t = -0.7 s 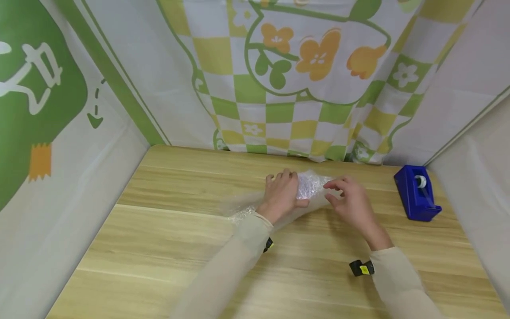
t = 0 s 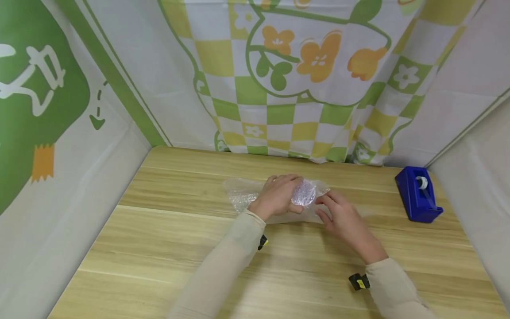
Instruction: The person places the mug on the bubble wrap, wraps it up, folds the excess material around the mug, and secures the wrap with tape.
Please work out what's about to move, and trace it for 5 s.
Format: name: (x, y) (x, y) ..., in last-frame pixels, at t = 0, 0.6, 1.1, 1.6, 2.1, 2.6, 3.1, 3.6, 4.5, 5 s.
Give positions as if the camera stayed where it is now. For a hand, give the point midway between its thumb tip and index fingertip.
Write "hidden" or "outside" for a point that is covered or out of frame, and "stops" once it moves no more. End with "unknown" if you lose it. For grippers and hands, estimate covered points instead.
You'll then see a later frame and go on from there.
right hand: (308, 206) (309, 207) (312, 193) (307, 198) (309, 206) (308, 196) (317, 190) (314, 187) (305, 189) (302, 190)

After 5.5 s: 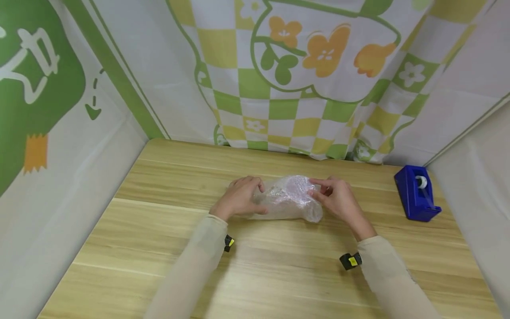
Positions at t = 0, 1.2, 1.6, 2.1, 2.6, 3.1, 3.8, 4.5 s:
mug wrapped in bubble wrap: (288, 198) (290, 197) (291, 197) (291, 197) (291, 197) (293, 197) (297, 196) (300, 196)
left hand: (259, 201) (261, 202) (261, 200) (259, 189) (264, 182) (272, 186) (276, 177) (281, 181)

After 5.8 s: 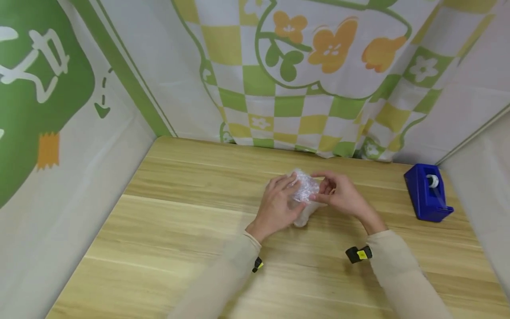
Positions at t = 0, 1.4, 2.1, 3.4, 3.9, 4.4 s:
right hand: (302, 188) (296, 186) (298, 191) (428, 201) (427, 201) (437, 206)

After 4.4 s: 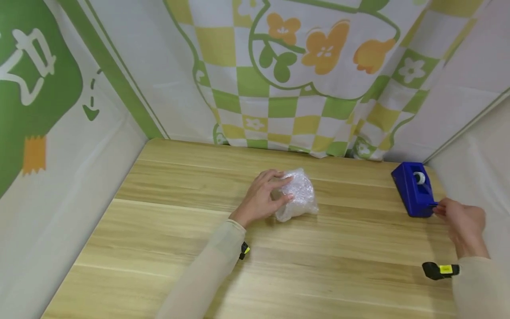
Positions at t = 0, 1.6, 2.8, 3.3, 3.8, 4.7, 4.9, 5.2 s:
right hand: (426, 203) (427, 214) (421, 208) stops

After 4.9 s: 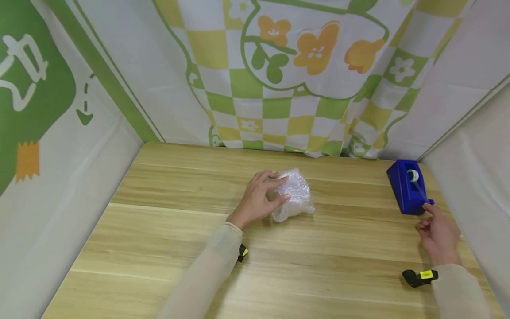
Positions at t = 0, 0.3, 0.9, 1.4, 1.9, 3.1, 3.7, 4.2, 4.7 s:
right hand: (414, 204) (415, 204) (415, 204) (414, 204) (414, 203) (413, 202) (413, 204) (412, 205) (391, 204)

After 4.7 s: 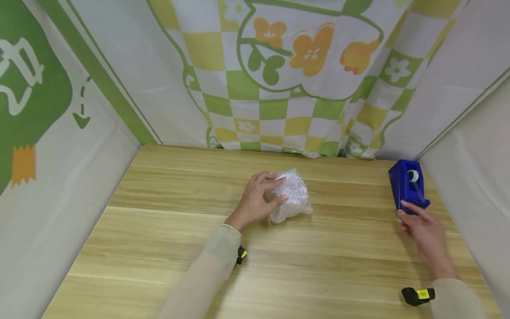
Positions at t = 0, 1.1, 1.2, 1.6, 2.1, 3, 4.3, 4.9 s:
piece of clear tape: (402, 207) (326, 191) (323, 191) (325, 188) (313, 190) (293, 187) stops
right hand: (388, 204) (315, 191) (314, 191) (315, 188) (306, 181) (286, 184) stops

